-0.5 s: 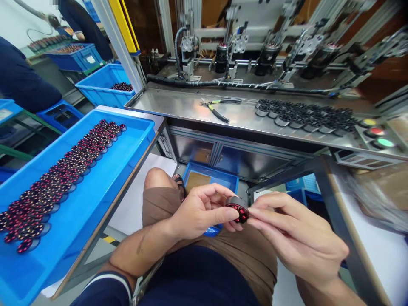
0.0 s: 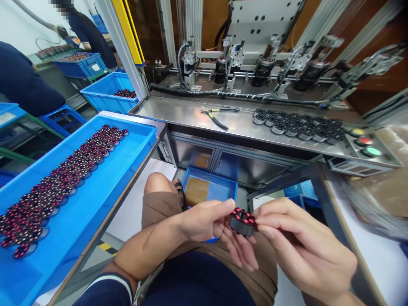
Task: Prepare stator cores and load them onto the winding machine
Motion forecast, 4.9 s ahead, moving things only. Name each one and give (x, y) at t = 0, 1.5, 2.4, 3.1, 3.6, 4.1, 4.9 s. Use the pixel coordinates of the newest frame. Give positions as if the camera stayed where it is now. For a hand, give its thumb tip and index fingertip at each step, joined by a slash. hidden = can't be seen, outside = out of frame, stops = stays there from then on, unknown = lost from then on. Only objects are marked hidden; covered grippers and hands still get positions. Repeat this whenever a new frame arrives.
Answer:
stator wound with red wire: (242, 222) (243, 213) (239, 198) (247, 207) (244, 210) (240, 209) (232, 216)
left hand: (227, 198)/(252, 238) (245, 229)/(249, 206) (241, 218)/(230, 193) (248, 240)/(238, 188) (249, 228)/(254, 199) (246, 224)/(250, 202) (239, 232)/(247, 213)
right hand: (261, 226)/(257, 228) (269, 219)/(271, 226) (250, 216)/(246, 230) (240, 217)/(252, 200) (254, 224)/(260, 225) (299, 220)/(289, 219) (284, 211)/(281, 203)

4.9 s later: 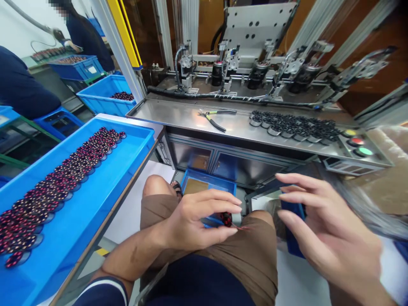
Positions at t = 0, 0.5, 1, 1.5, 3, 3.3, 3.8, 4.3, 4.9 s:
stator wound with red wire: (230, 218) (198, 195) (176, 174) (186, 183) (215, 200) (215, 201) (216, 205) (218, 208) (219, 203)
green and black cutting pliers: (213, 116) (213, 116) (210, 116) (232, 110) (236, 231) (234, 230) (235, 229) (238, 222) (251, 239)
left hand: (237, 234)/(245, 215) (207, 207)/(207, 186) (177, 174)/(179, 169) (190, 184)/(192, 175) (221, 209)/(223, 192) (218, 208)/(223, 195) (220, 211)/(224, 201) (223, 217)/(227, 205) (221, 215)/(224, 202)
right hand: (281, 212)/(279, 204) (238, 172)/(236, 174) (208, 126)/(212, 112) (234, 107)/(225, 115) (233, 246)/(232, 218) (234, 244)/(230, 217) (234, 241)/(232, 215) (237, 236)/(235, 211) (252, 264)/(244, 227)

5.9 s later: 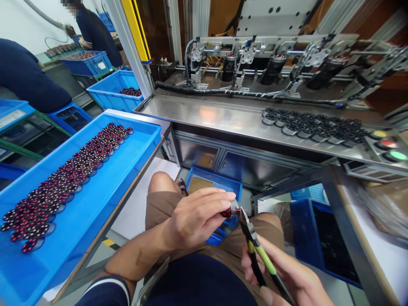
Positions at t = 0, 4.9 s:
left hand: (228, 217)/(235, 207) outside

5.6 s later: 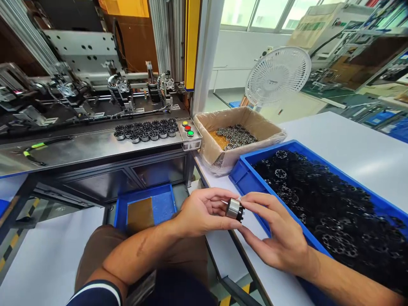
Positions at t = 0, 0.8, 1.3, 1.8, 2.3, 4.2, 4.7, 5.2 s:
silver stator core: (233, 208) (227, 200) (221, 199) (231, 207) (233, 213) hidden hidden hidden
black plastic end cap: (240, 212) (226, 205) (216, 199) (225, 206) (226, 211) hidden hidden hidden
left hand: (242, 233)/(237, 201) (228, 204)/(232, 194) (233, 219)/(231, 193) (243, 233)/(242, 200) (245, 243)/(243, 202) (225, 128)/(222, 122) (226, 136)/(224, 133) (247, 128)/(246, 122)
right hand: (245, 221)/(242, 206) (276, 170)/(275, 166) (285, 166)/(287, 169) (248, 219)/(243, 221) (246, 218)/(239, 205) (271, 191)/(267, 190) (277, 189)/(265, 187) (279, 180)/(276, 180)

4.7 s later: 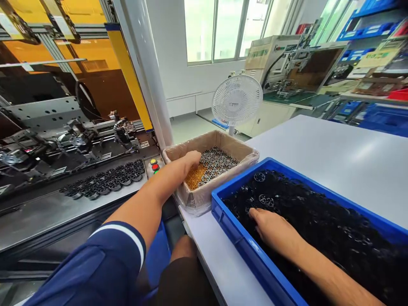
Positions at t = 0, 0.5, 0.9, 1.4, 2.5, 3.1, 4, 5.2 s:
silver stator core: hidden (203, 157) (188, 283) (194, 303) (190, 297) (187, 269) (196, 304) outside
black plastic end cap: hidden hidden outside outside outside (182, 275) (189, 300) (184, 301)
left hand: (202, 165)/(200, 161) (210, 161)/(210, 154) outside/(206, 260) outside/(209, 278) outside/(212, 266) (200, 302)/(203, 256) outside/(212, 279) outside/(209, 280)
right hand: (264, 225)/(252, 222) (261, 215)/(258, 217) outside outside outside/(191, 301) (247, 208)/(249, 201) outside outside

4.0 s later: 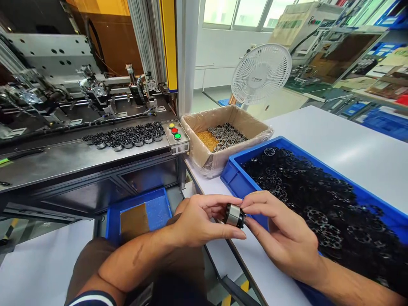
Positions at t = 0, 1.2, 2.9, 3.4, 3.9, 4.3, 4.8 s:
silver stator core: hidden hidden hidden hidden hidden (234, 123) (237, 203)
left hand: (246, 245)/(244, 204) (245, 247)/(241, 204) (178, 125)/(177, 119) (234, 134)/(231, 130) (228, 141)/(227, 136) (235, 130)/(238, 122) (251, 235)/(245, 194)
right hand: (250, 218)/(245, 214) (245, 222)/(238, 211) (259, 184)/(253, 181) (255, 187)/(245, 183) (255, 191)/(247, 192) (266, 184)/(265, 185) (254, 218)/(257, 210)

